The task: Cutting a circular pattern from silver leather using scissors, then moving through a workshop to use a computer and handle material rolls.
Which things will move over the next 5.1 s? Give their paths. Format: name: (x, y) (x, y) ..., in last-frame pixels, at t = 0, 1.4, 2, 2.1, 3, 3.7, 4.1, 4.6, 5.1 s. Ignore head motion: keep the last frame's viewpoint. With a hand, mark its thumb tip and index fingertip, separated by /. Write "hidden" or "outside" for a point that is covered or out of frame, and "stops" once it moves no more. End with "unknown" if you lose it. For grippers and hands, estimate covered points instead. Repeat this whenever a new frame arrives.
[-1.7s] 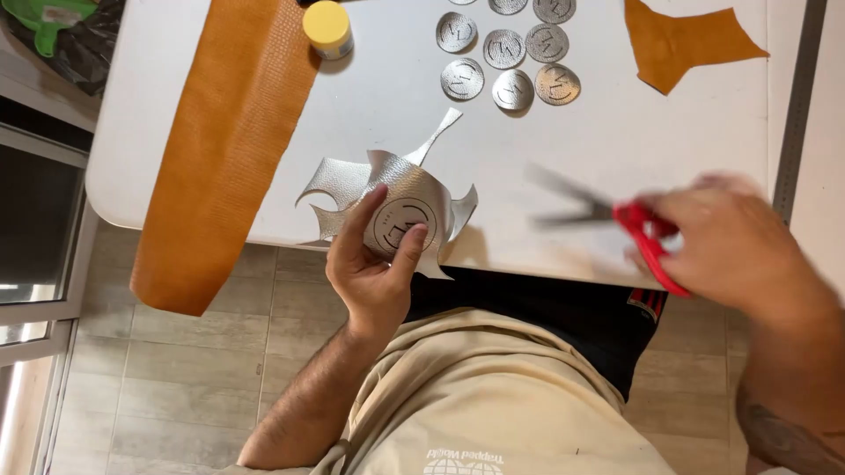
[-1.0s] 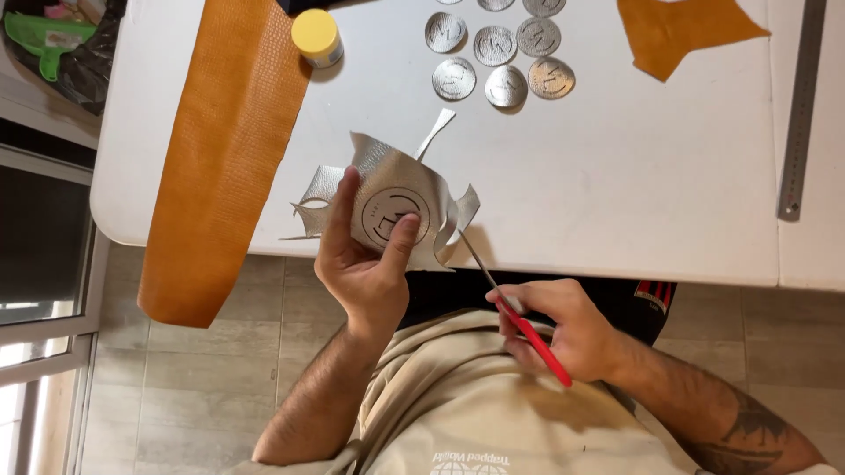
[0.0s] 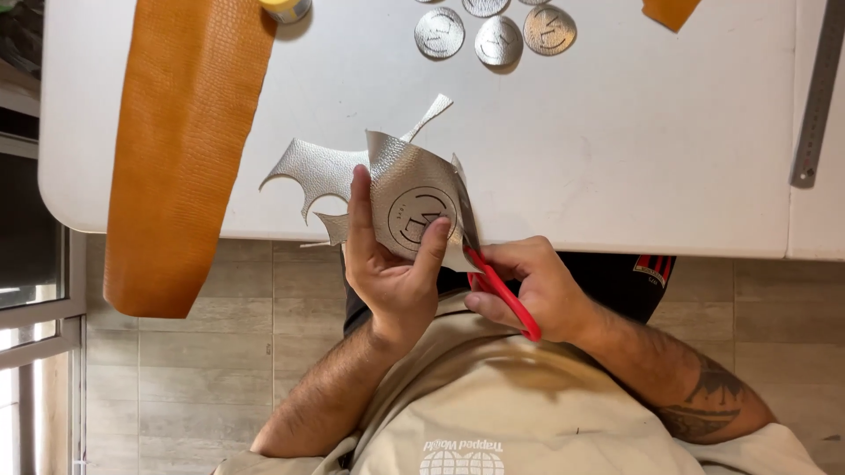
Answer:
red-handled scissors: (478, 259) (478, 257) (476, 257) (475, 256) (478, 253) (479, 261) (485, 252) (470, 240) (483, 240)
silver leather sheet: (389, 182) (389, 184) (386, 179) (385, 177) (387, 179) (389, 181) (404, 169) (402, 144) (411, 143)
left hand: (444, 218)/(353, 174) (446, 211)/(419, 193) (442, 204)/(414, 187) (443, 207)/(414, 187) (438, 212)/(422, 193) (435, 221)/(422, 198) (415, 198)/(358, 133) (442, 187)/(412, 174) (453, 185)/(418, 240)
right hand: (469, 296)/(477, 289) (463, 281)/(478, 278) (468, 278)/(469, 277) (467, 278)/(466, 276) (472, 275)/(478, 275) (474, 286)/(471, 275) (483, 277)/(474, 274) (456, 270)/(471, 282) (471, 276)/(476, 280)

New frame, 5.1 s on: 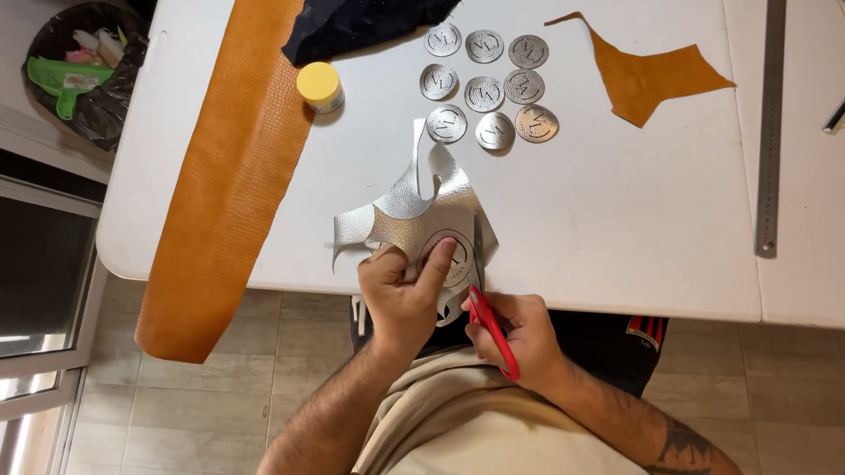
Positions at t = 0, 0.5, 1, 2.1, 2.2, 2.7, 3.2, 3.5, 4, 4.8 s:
red-handled scissors: (477, 296) (491, 304) (498, 297) (510, 335) (513, 336) (516, 337) (513, 337) (515, 332) (511, 337) (506, 314)
silver leather sheet: (416, 211) (424, 223) (433, 219) (442, 265) (445, 266) (448, 262) (447, 257) (448, 259) (442, 264) (441, 244)
left hand: (450, 246)/(419, 292) (469, 261)/(402, 301) (479, 244)/(421, 292) (487, 304)/(477, 305) (489, 301)/(481, 301) (486, 300)/(477, 292) (483, 287)/(458, 321) (484, 288)/(467, 318) (478, 298)/(434, 340) (402, 344)/(410, 296)
right hand: (465, 327)/(470, 331) (484, 334)/(482, 322) (491, 330)/(483, 317) (506, 360)/(500, 353) (508, 360)/(505, 356) (511, 365)/(513, 359) (505, 374)/(520, 375) (504, 360)/(521, 359) (509, 369)/(513, 361) (498, 356)/(498, 363)

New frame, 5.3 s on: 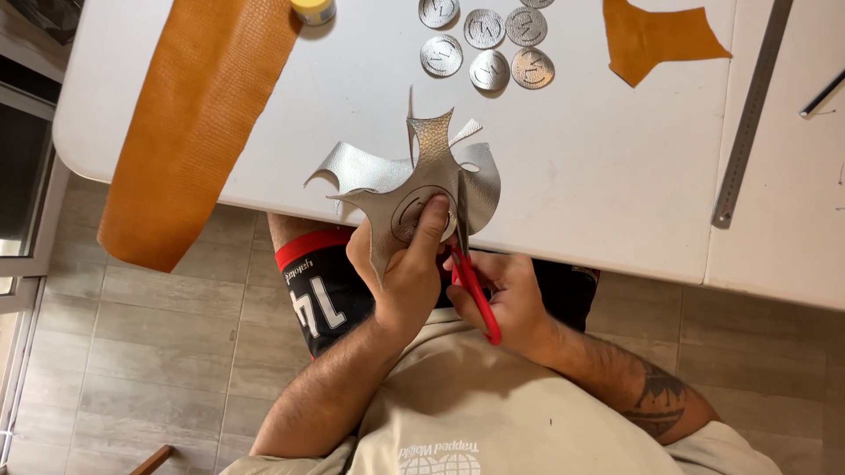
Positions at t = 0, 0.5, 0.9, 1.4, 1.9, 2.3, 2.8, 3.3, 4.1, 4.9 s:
left hand: (443, 194)/(436, 219) (443, 194)/(440, 221) (451, 200)/(447, 223) (452, 206)/(447, 235) (444, 216)/(437, 247) (447, 216)/(438, 242) (437, 203)/(426, 237) (440, 212)/(425, 252) (449, 207)/(429, 239) (438, 216)/(437, 239)
right hand: (447, 286)/(448, 272) (453, 276)/(453, 269) (456, 278)/(459, 277) (449, 273)/(454, 276) (456, 278)/(456, 277) (455, 281)/(459, 288) (457, 291)/(467, 299) (459, 286)/(460, 280) (446, 291)/(461, 303) (456, 282)/(461, 288)

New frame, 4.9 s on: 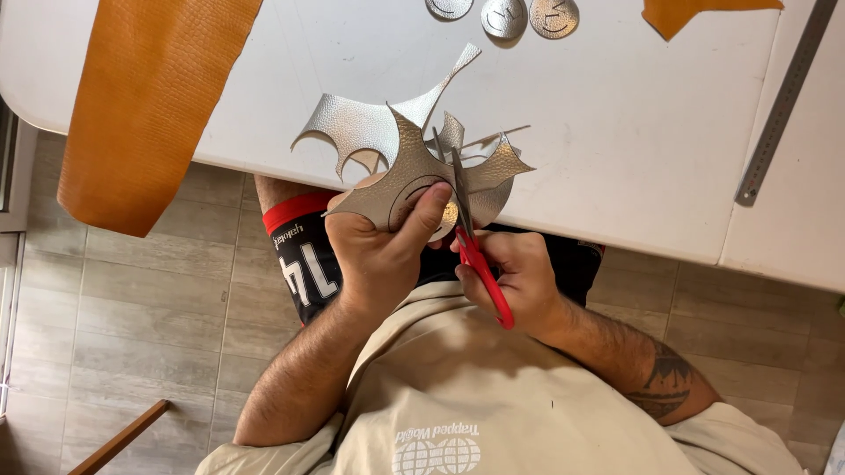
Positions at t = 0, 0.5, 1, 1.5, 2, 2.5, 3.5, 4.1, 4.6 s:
round silver leather logo patch: hidden hidden hidden hidden hidden hidden (421, 211) (413, 219) (405, 199)
left hand: (440, 186)/(438, 212) (438, 187)/(435, 205) (432, 181)/(425, 221) (430, 184)/(423, 222) (439, 191)/(426, 229) (438, 197)/(420, 234) (441, 189)/(427, 226) (434, 202)/(424, 224) (417, 187)/(409, 215)
right hand: (457, 260)/(463, 266) (457, 268)/(462, 266) (448, 271)/(464, 281) (451, 261)/(469, 269) (453, 263)/(464, 269) (457, 268)/(458, 269) (455, 263)/(477, 271) (460, 271)/(464, 264) (442, 267)/(440, 258)

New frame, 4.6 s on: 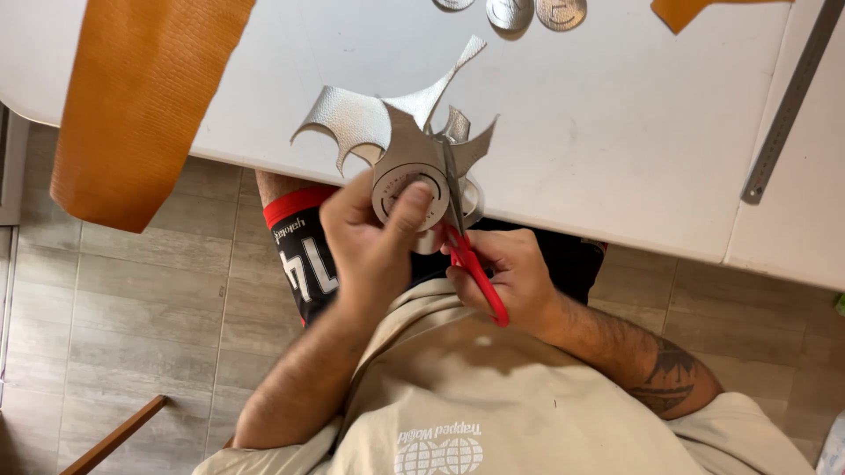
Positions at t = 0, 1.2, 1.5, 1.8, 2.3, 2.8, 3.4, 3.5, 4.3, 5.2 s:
round silver leather logo patch: (409, 197) (403, 208) (403, 215) (402, 208) (404, 212) (403, 217) (404, 203) (406, 204) (407, 212) (409, 211)
left hand: (422, 184)/(413, 212) (426, 191)/(408, 229) (423, 196)/(402, 237) (418, 180)/(403, 226) (422, 188)/(407, 222) (424, 195)/(411, 233) (421, 178)/(414, 223) (426, 178)/(419, 224) (434, 191)/(411, 238) (432, 188)/(422, 218)
right hand: (446, 266)/(444, 256) (449, 267)/(446, 254) (452, 273)/(452, 260) (444, 273)/(447, 265) (447, 267)/(452, 259) (456, 270)/(453, 258) (442, 268)/(446, 265) (443, 269)/(449, 266) (453, 268)/(460, 265) (441, 274)/(460, 275)

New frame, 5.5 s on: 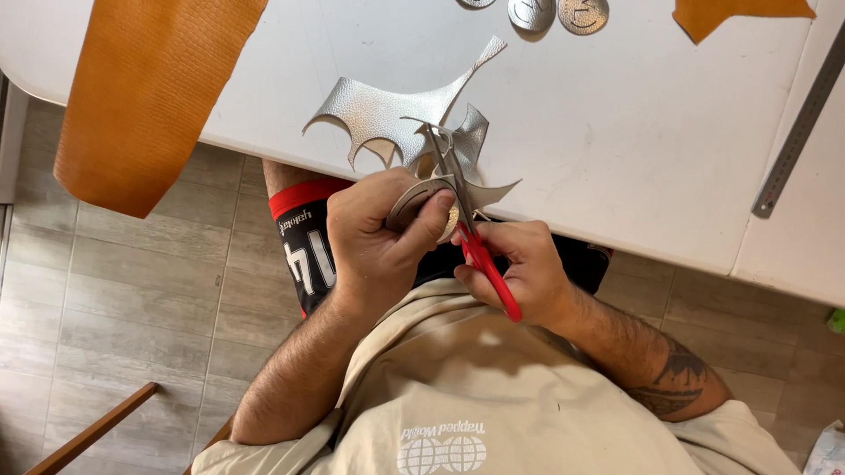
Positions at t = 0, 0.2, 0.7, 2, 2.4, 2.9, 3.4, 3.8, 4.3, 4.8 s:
red-handled scissors: (470, 234) (471, 236) (473, 251) (459, 231) (461, 237) (460, 236) (464, 137) (502, 61) (605, 160) (637, 146)
silver leather sheet: (429, 127) (430, 128) (430, 130) (427, 128) (426, 127) (426, 129) (432, 102) (432, 102) (432, 102) (428, 117)
round silver leather logo patch: (422, 210) (423, 212) (419, 223) (414, 208) (411, 210) (409, 206) (409, 84) (420, 21) outside outside
left hand: (447, 188)/(433, 220) (452, 191)/(438, 223) (452, 206)/(437, 233) (437, 186)/(429, 221) (440, 190)/(427, 226) (443, 188)/(429, 220) (448, 69)/(431, 102) (452, 7)/(439, 42) outside (482, 224)/(482, 118)
right hand: (450, 264)/(471, 267) (454, 261)/(473, 262) (461, 271)/(467, 264) (449, 264)/(459, 264) (453, 266)/(452, 259) (454, 269)/(459, 265) (450, 172)/(462, 184) (480, 101)/(479, 97) (567, 186)/(568, 154) (599, 171)/(657, 106)

